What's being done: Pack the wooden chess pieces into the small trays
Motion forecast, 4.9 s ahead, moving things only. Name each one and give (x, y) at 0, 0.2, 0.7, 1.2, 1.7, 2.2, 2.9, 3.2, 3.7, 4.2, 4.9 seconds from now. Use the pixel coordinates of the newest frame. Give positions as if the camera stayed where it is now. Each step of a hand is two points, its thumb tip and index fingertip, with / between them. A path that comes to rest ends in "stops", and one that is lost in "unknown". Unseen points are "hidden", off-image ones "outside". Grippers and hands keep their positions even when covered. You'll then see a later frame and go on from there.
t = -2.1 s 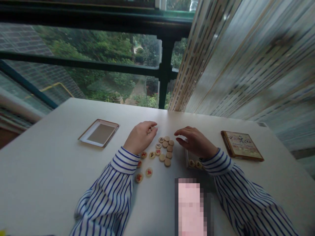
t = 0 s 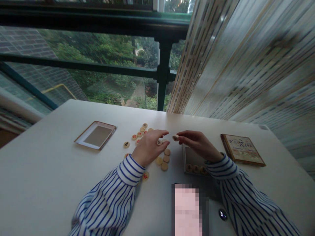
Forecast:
round wooden chess piece with black character: (176, 138) (174, 138) (174, 139) (184, 145) (194, 150) (196, 151) (191, 154) (191, 155) (193, 155) (190, 158) (189, 158)
left hand: (169, 142)/(170, 133) (172, 143)/(172, 134) (175, 145)/(175, 138) (184, 150)/(183, 144) (197, 154)/(194, 149) (196, 153)/(196, 149) (190, 155)/(189, 151) (189, 155)/(189, 152) (188, 170)/(189, 154) (189, 173)/(193, 157) (188, 172)/(191, 157)
right hand: (179, 138)/(174, 137) (179, 138)/(174, 138) (178, 139)/(174, 139) (189, 151)/(185, 144) (198, 158)/(193, 151) (200, 162)/(196, 155) (194, 162)/(189, 154) (194, 161)/(189, 155) (193, 158)/(190, 155) (190, 160)/(189, 157) (191, 160)/(190, 158)

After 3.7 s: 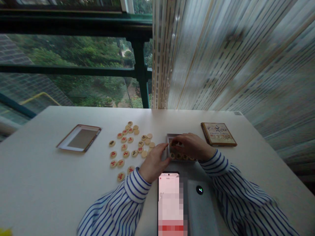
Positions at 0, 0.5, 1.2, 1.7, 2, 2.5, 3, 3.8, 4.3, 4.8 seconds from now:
round wooden chess piece with black character: (174, 144) (172, 147) (171, 147) stops
left hand: (170, 158)/(171, 144) (171, 160)/(174, 146) (170, 160)/(172, 146) (170, 159)/(173, 146) (170, 160)/(173, 146) (170, 160)/(173, 146) (170, 159)/(173, 146) (170, 160)/(173, 146) (169, 159)/(170, 145) (158, 173)/(160, 164)
right hand: (174, 147)/(172, 145) (172, 149)/(172, 146) (173, 149)/(173, 148) (174, 150)/(173, 149) (174, 150)/(173, 149) (175, 150)/(173, 149) (174, 150)/(173, 149) (174, 150)/(174, 150) (181, 143)/(179, 141) (193, 156)/(190, 152)

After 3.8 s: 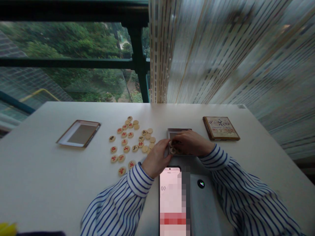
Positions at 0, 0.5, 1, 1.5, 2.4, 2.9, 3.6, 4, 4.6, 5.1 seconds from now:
round wooden chess piece with black character: (135, 148) (135, 148) (135, 148) (135, 148) (135, 148) (135, 148) (134, 148) (135, 146) (143, 152) (148, 157)
left hand: (171, 154)/(174, 141) (170, 154)/(171, 139) (158, 167)/(161, 158) (158, 173)/(161, 167) (116, 138)/(119, 132) (119, 144)/(123, 139) (120, 144)/(123, 137) (123, 145)/(125, 138) (139, 156)/(142, 147) (146, 158)/(148, 152)
right hand: (175, 145)/(175, 144) (182, 137)/(180, 136) (195, 151)/(191, 147) (196, 155)/(192, 151) (175, 146)/(173, 145) (142, 150)/(140, 146) (136, 150)/(137, 147) (136, 150)/(137, 146) (140, 159)/(144, 151) (162, 172)/(160, 156)

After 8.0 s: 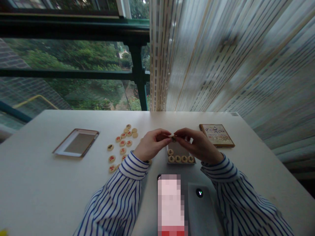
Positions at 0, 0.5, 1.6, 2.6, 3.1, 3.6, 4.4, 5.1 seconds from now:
round wooden chess piece with black character: (173, 138) (174, 138) (173, 138) (173, 138) (175, 140) (178, 141) (178, 143) (177, 147)
left hand: (173, 141)/(172, 136) (172, 138)/(170, 135) (172, 138)/(171, 137) (172, 139)/(171, 137) (168, 139)/(168, 136) (169, 147)/(169, 146) stops
right hand: (177, 139)/(174, 137) (176, 143)/(172, 137) (174, 144)/(172, 140) (174, 145)/(172, 140) (175, 145)/(173, 141) (178, 144)/(176, 141) (178, 146)/(177, 144) (177, 151)/(177, 150)

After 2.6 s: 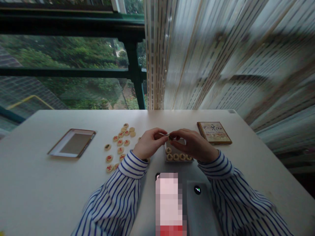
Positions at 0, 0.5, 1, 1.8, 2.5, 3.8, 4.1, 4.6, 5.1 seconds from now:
round wooden chess piece with black character: (171, 136) (173, 138) (176, 139) (176, 142) (175, 145) (175, 147) stops
left hand: (170, 137)/(168, 135) (166, 137)/(165, 135) (166, 145)/(167, 144) stops
right hand: (172, 143)/(169, 138) (173, 143)/(171, 139) (176, 142)/(174, 139) (176, 144)/(175, 142) (175, 149)/(175, 148) (178, 149)/(175, 149) (177, 150)/(175, 150) stops

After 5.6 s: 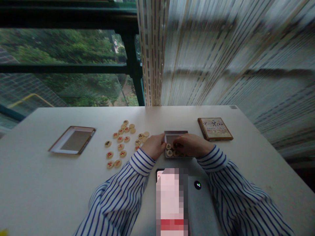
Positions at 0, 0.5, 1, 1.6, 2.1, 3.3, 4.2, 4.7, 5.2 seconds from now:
left hand: (166, 143)/(168, 139) (165, 143)/(167, 137) (168, 145)/(169, 144) (168, 145)/(170, 146) (167, 142)/(168, 138) (136, 131)/(137, 130) (139, 141)/(136, 140) (140, 141)/(137, 142) (138, 138)/(137, 138)
right hand: (178, 148)/(176, 149) (179, 147)/(177, 148) (178, 147)/(176, 148) (178, 147)/(177, 149) (179, 142)/(177, 141) (168, 129)/(166, 130) (159, 139)/(158, 137) stops

